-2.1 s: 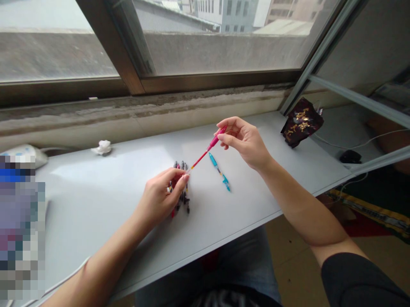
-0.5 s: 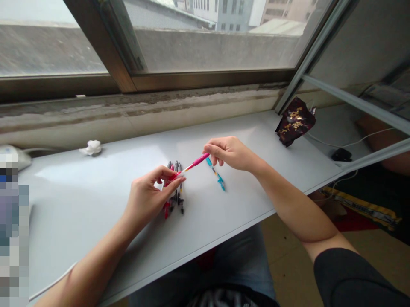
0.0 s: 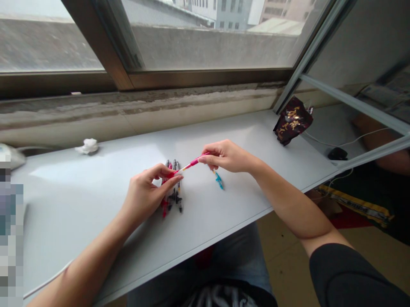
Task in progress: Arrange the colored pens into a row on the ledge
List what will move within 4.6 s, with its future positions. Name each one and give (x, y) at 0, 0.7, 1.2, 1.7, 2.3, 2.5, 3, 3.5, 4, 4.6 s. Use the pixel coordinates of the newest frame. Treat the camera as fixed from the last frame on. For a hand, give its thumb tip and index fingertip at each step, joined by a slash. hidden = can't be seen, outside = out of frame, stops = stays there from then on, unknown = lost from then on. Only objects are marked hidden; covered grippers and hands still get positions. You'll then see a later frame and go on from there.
pink gel pen: (184, 168) (200, 179) (199, 178) (200, 178) (200, 175) (199, 174) (203, 167) (211, 172) stops
gray gel pen: (179, 189) (179, 189) (179, 189) (179, 189) (179, 189) (179, 189) (179, 189) (180, 179) (187, 176) (184, 175)
left hand: (180, 177)/(175, 180) (204, 211)/(208, 208) (205, 208)/(205, 206) (207, 209)/(208, 203) (201, 205)/(209, 198) (200, 202)/(209, 198) (188, 187)/(175, 191) (182, 182)/(176, 191) (185, 183)/(187, 185) (180, 182)/(184, 188)
right hand: (195, 163)/(206, 167) (189, 162)/(204, 168) (187, 166)/(201, 169) (186, 171)/(200, 175) (188, 168)/(201, 173) (188, 168)/(199, 173) (196, 160)/(209, 164) (188, 163)/(207, 166) (187, 158)/(217, 170) (193, 164)/(204, 169)

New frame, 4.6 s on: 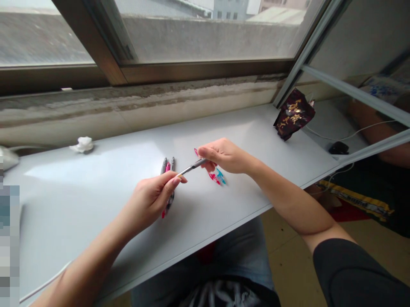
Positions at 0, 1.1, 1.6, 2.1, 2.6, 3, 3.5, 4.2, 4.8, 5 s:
gray gel pen: (183, 172) (177, 168) (175, 170) (176, 170) (177, 170) (180, 173) (176, 171) (177, 174) (195, 183) (194, 182)
left hand: (179, 180)/(183, 186) (174, 174)/(176, 175) (172, 175)/(174, 179) (174, 176)/(177, 178) (173, 175)/(177, 177) (178, 177)/(178, 178) (175, 175)/(177, 179) (178, 177)/(180, 177) (201, 209)/(203, 204) (202, 211)/(202, 205)
right hand: (191, 161)/(204, 166) (196, 151)/(201, 146) (207, 133)/(210, 134) (204, 136)/(207, 137) (194, 157)/(195, 155) (189, 154)/(212, 167) (193, 166)/(200, 159) (191, 159)/(211, 167) (186, 157)/(207, 166) (185, 164)/(207, 167)

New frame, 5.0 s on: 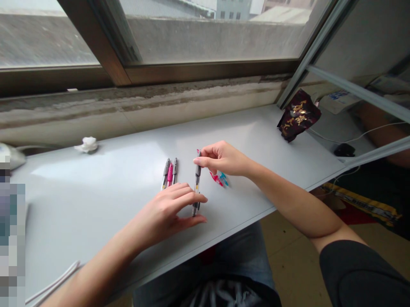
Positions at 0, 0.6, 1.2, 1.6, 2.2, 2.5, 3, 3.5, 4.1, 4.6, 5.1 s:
gray gel pen: (197, 183) (198, 182) (197, 183) (196, 182) (197, 182) (203, 179) (211, 175) stops
gray gel pen: (174, 177) (174, 177) (174, 177) (174, 177) (174, 177) (174, 177) (174, 177) (178, 175) (194, 177) (187, 171) (186, 175)
left hand: (205, 213)/(204, 206) (205, 210)/(200, 207) (205, 216)/(201, 208) (204, 212)/(201, 206) (202, 210)/(199, 207) (209, 217)/(211, 195) (183, 184)/(171, 187) (179, 179)/(172, 184) (187, 183)/(187, 195) (179, 178)/(178, 192) (182, 180)/(180, 188)
right hand: (188, 165)/(210, 169) (187, 164)/(209, 168) (187, 169)/(206, 172) (188, 174)/(206, 176) (190, 180)/(206, 184) (192, 173)/(210, 177) (194, 178)/(197, 172) (186, 181)/(201, 180) (187, 176)/(212, 179) (199, 181)/(202, 172) (199, 163)/(206, 163)

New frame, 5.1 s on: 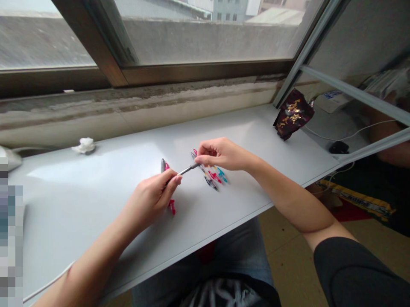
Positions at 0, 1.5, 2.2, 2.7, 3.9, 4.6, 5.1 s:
gray gel pen: (182, 173) (182, 169) (185, 171) (185, 171) (195, 176) stops
left hand: (179, 179)/(177, 186) (179, 178)/(183, 179) (179, 178)/(184, 180) (181, 179)/(183, 180) (199, 202)/(206, 201) (202, 204)/(202, 202) (200, 201)/(198, 205)
right hand: (195, 161)/(202, 161) (196, 160)/(197, 148) (199, 160)/(205, 156) (197, 154)/(219, 165) (185, 157)/(207, 164) (183, 167)/(203, 166) (183, 167)/(202, 166)

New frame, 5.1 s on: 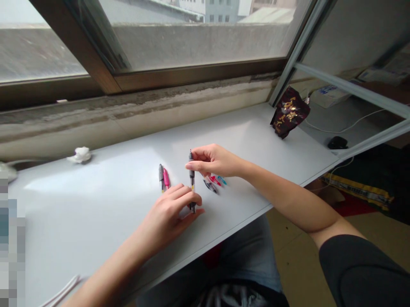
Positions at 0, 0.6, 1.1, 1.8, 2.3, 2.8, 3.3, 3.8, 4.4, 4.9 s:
gray gel pen: (193, 182) (191, 181) (191, 181) (190, 178) (203, 164) (217, 164) (221, 160) stops
pink gel pen: (167, 183) (167, 183) (167, 183) (167, 183) (167, 183) (167, 183) (167, 192) (190, 187) (187, 175) (176, 185)
gray gel pen: (162, 182) (162, 182) (162, 182) (162, 182) (162, 182) (162, 182) (163, 181) (170, 183) stops
left hand: (200, 205)/(198, 209) (198, 205)/(197, 210) (198, 205)/(199, 208) (198, 203)/(196, 207) (199, 205)/(205, 187) (179, 188)/(164, 196) (173, 185)/(168, 193) (191, 199)/(190, 205) (187, 190)/(185, 185) (181, 189)/(187, 194)
right hand: (180, 172)/(200, 169) (181, 174)/(198, 171) (181, 174)/(198, 172) (181, 176)/(197, 174) (198, 157)/(204, 161) (206, 157)/(215, 161) (192, 158)/(205, 163) (182, 201)/(200, 200) (182, 152)/(213, 172) (189, 178)/(205, 177)

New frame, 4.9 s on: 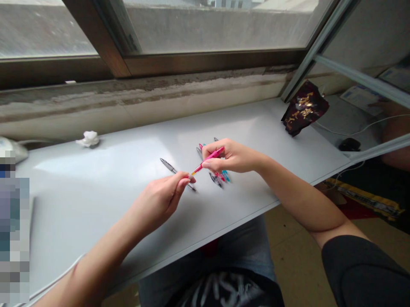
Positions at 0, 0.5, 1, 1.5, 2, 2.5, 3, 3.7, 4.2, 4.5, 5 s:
pink gel pen: (193, 174) (189, 168) (189, 166) (194, 166) (191, 165) (193, 164) (191, 163) (195, 162) (195, 164) (199, 167) (214, 169)
left hand: (189, 180)/(193, 185) (184, 174)/(186, 179) (183, 172)/(187, 180) (188, 174)/(191, 177) (187, 173)/(188, 177) (188, 170)/(188, 169) (188, 171)/(188, 170) (189, 172)/(187, 168) (187, 173)/(185, 165) (190, 175)/(189, 170) (205, 201)/(213, 189)
right hand: (198, 169)/(214, 170) (203, 164)/(207, 155) (204, 149)/(210, 157) (211, 125)/(219, 128) (218, 113)/(226, 121) (213, 126)/(217, 127) (200, 152)/(205, 150) (199, 155)/(211, 161) (201, 152)/(220, 163) (209, 163)/(220, 164) (200, 149)/(211, 155)

